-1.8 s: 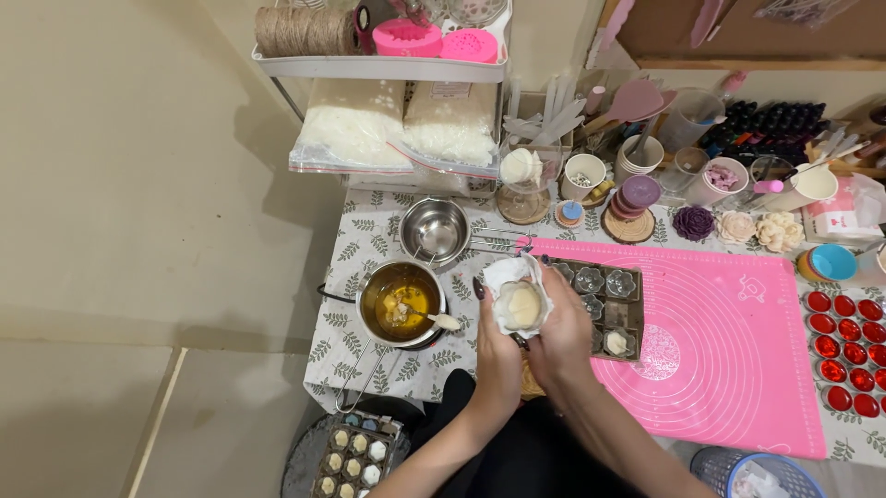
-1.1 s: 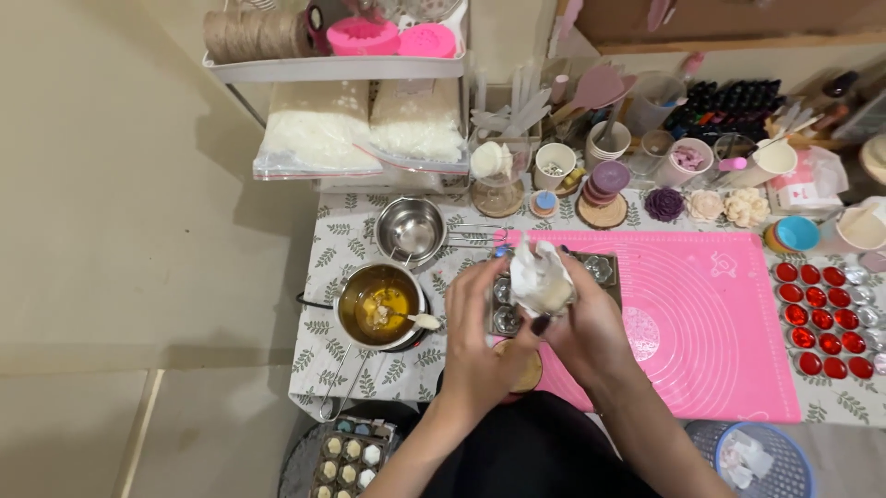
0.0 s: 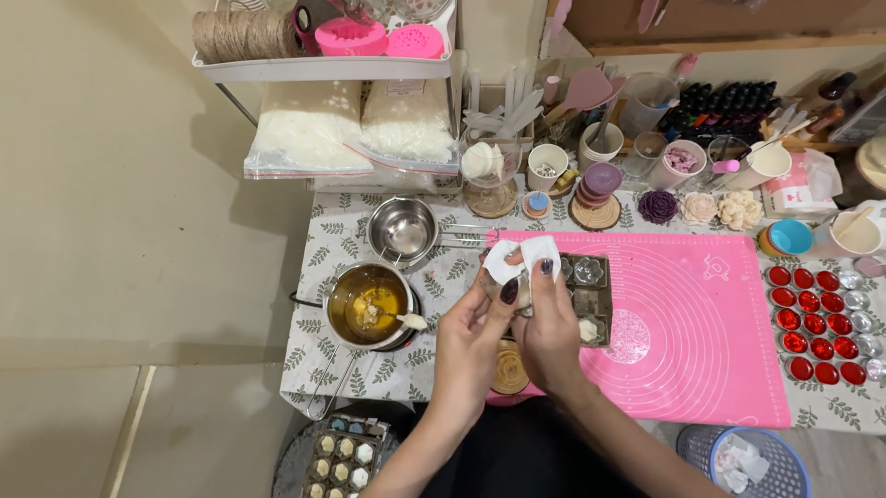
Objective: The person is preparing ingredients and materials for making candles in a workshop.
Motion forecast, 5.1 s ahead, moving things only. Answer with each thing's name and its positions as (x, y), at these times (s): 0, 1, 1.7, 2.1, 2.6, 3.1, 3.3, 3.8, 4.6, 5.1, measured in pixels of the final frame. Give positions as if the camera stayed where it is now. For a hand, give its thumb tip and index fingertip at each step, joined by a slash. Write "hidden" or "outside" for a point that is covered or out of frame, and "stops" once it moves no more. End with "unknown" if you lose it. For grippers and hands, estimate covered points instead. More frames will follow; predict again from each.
small scalloped glass cup with cream wax: (515, 288) (459, 297) hidden hidden (471, 284) (505, 276) (488, 278) (479, 282) (489, 305) (494, 311)
white tissue: (523, 259) (466, 280) (466, 294) (474, 284) (492, 276) (532, 253) (516, 250) (503, 295) (529, 286) (576, 280)
left hand: (510, 293)/(511, 264) (433, 266)/(471, 267) (450, 282)/(484, 289) (454, 258)/(489, 279) (457, 247)/(484, 294) (482, 269)/(482, 297) (483, 266)/(480, 269) (475, 295)/(498, 351) (457, 290)/(500, 320) (461, 293)/(510, 314)
right hand: (547, 272)/(517, 260) (451, 307)/(454, 257) (453, 315)/(450, 292) (473, 307)/(456, 265) (491, 296)/(473, 260) (530, 241)/(498, 255) (513, 245)/(481, 247) (487, 308)/(483, 274) (516, 287)/(506, 241) (580, 265)/(539, 253)

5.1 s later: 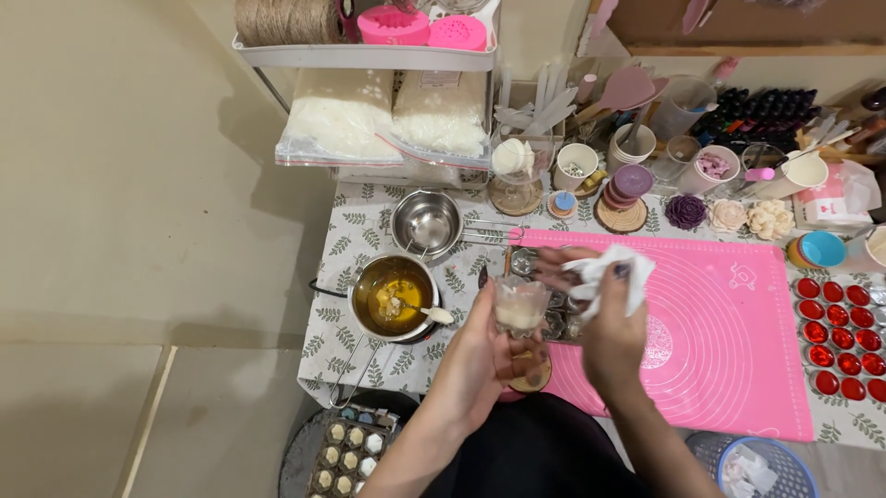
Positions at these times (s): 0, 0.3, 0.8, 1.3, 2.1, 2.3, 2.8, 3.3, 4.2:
small scalloped glass cup with cream wax: (519, 306) (509, 306) (553, 331) (383, 295) (369, 304) (354, 302) (294, 338) (273, 327) (284, 316)
white tissue: (611, 278) (593, 289) (607, 302) (569, 371) (560, 360) (568, 359) (558, 344) stops
small metal spatula with cream handle: (422, 310) (422, 310) (422, 310) (422, 310) (422, 310) (422, 310) (414, 298) (391, 291) (387, 293)
left hand: (487, 286)/(535, 309) (476, 286)/(527, 301) (524, 306)/(547, 346) (352, 291)/(393, 277) (340, 290)/(378, 278) (323, 292)/(359, 280) (252, 325)/(292, 314) (237, 311)/(272, 302) (250, 305)/(287, 294)
right hand: (611, 263)/(567, 249) (573, 297)/(567, 266) (613, 287)/(579, 287) (564, 382)/(569, 367) (584, 357)/(579, 362) (587, 357)/(618, 355) (433, 308)/(446, 287) (419, 300)/(419, 290) (420, 301)/(420, 290)

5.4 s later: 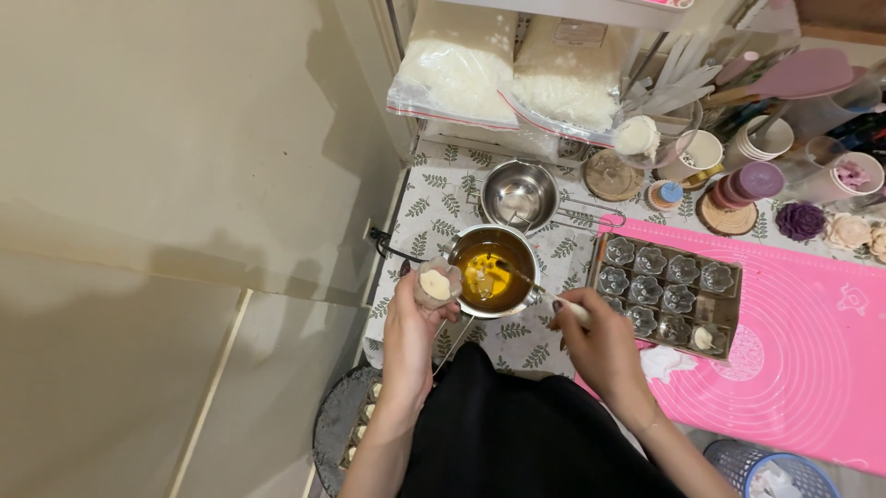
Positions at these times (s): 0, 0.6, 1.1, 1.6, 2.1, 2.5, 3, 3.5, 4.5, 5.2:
small scalloped glass cup with cream wax: (438, 284) (466, 283) (475, 288) (470, 292) (482, 309) (469, 297) (482, 280) (470, 266) (472, 283) (479, 291)
small metal spatula with cream handle: (540, 290) (528, 314) (516, 315) (514, 315) (534, 313) (527, 318) (537, 312) (539, 301) (509, 318) (533, 305)
left hand: (407, 274)/(447, 271) (430, 273)/(463, 270) (446, 283)/(472, 273) (439, 282)/(474, 274) (450, 286)/(483, 287) (431, 272)/(469, 269) (444, 262)/(477, 253) (445, 266)/(463, 242) (437, 271)/(457, 269) (446, 270)/(454, 285)
right hand: (560, 311)/(558, 301) (537, 335)/(543, 317) (534, 345)/(534, 334) (540, 353)/(547, 350) (555, 333)/(564, 334) (546, 347)/(552, 341) (567, 352)/(550, 317) (551, 341)/(551, 318) (532, 371)/(531, 360) (548, 330)/(555, 327)

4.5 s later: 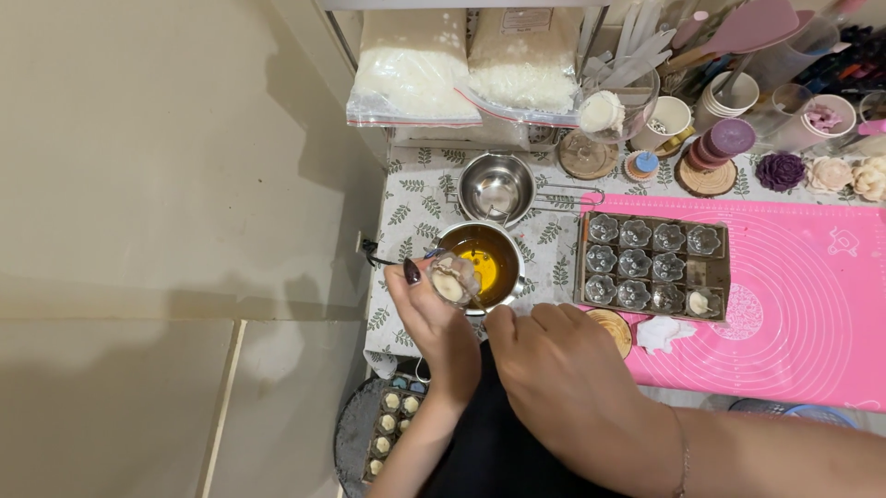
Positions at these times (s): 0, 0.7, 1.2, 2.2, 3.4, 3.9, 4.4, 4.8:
small scalloped glass cup with cream wax: (453, 279) (462, 286) (465, 292) (447, 263) (442, 276) (448, 288) (444, 275) (439, 267)
small metal spatula with cream handle: (482, 307) (495, 293) (501, 297) (501, 273) (477, 283) (476, 274) stops
left hand: (416, 274)/(437, 268) (427, 271)/(436, 285) (441, 267)/(453, 283) (420, 260)/(438, 240) (413, 265)/(429, 267) (417, 266)/(429, 266) (418, 261)/(425, 255) (407, 258)/(429, 244)
right hand: (522, 356)/(518, 346) (530, 314)/(536, 310) (524, 320)/(522, 308) (516, 300)/(535, 307) (511, 320)/(509, 309) (510, 293)/(517, 293) (499, 309)/(501, 303) (503, 304)/(508, 303)

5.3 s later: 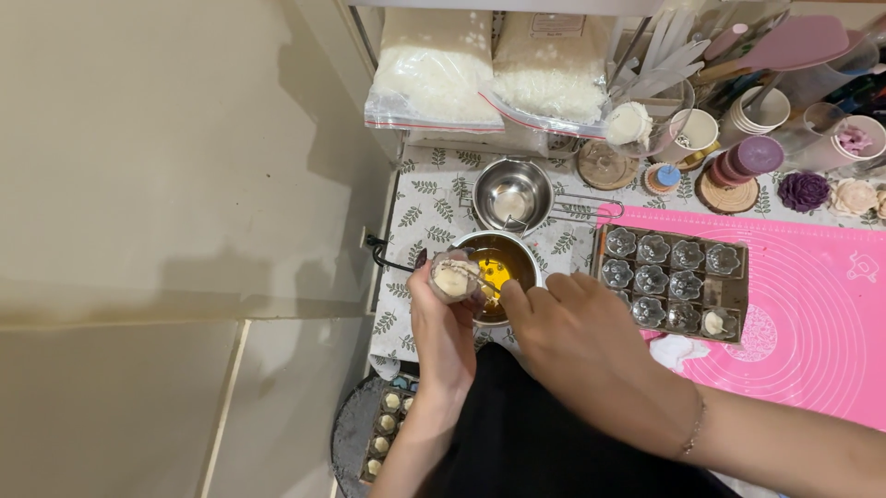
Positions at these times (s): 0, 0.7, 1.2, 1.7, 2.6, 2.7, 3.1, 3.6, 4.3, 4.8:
small scalloped glass cup with cream wax: (454, 275) (457, 278) (441, 268) (440, 270) (449, 280) (455, 287) (466, 293) (464, 289) (461, 264) (462, 265)
small metal spatula with cream handle: (493, 288) (485, 288) (478, 290) (484, 286) (475, 297) (481, 303) (495, 290) (488, 292) (498, 278) (496, 277)
left hand: (424, 268)/(463, 257) (426, 271)/(464, 257) (413, 273)/(436, 253) (401, 267)/(429, 240) (419, 278)/(433, 277) (420, 276)/(433, 277) (434, 275)/(439, 291) (439, 266)/(443, 274) (429, 257)/(453, 238) (425, 250)/(457, 237)
right hand: (531, 338)/(527, 311) (522, 325)/(519, 313) (512, 328)/(499, 295) (516, 323)/(525, 325) (504, 339)/(504, 328) (511, 338)/(509, 326) (519, 314)/(527, 316) (509, 332)/(513, 326) (531, 316)/(535, 315) (529, 313)/(532, 311)

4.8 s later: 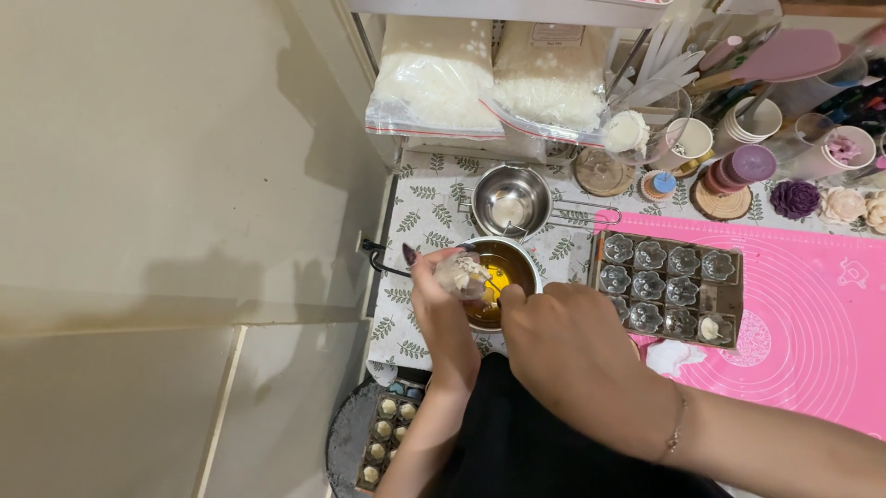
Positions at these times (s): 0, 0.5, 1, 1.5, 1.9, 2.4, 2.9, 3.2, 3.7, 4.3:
small scalloped glass cup with cream wax: (461, 275) (469, 296) (457, 306) (456, 273) (455, 278) (472, 278) (451, 294) (443, 298) (423, 306) (431, 312)
small metal spatula with cream handle: (496, 289) (500, 299) (486, 292) (481, 289) (496, 291) (503, 294) (516, 294) (528, 293) (526, 306) (536, 305)
left hand: (425, 259)/(456, 247) (437, 275)/(470, 279) (429, 283)/(449, 275) (429, 263)/(455, 257) (426, 268)/(449, 260) (447, 265)/(465, 270) (432, 282)/(447, 285) (416, 288)/(444, 273) (393, 298)/(431, 287) (402, 304)/(439, 295)
right hand: (528, 326)/(531, 325) (516, 308)/(530, 318) (501, 293)/(524, 304) (504, 336)/(503, 322) (526, 325)/(528, 321) (526, 325)/(530, 323) (526, 303)/(536, 310) (536, 306)/(543, 295) (538, 328)/(544, 320) (550, 323)/(556, 321)

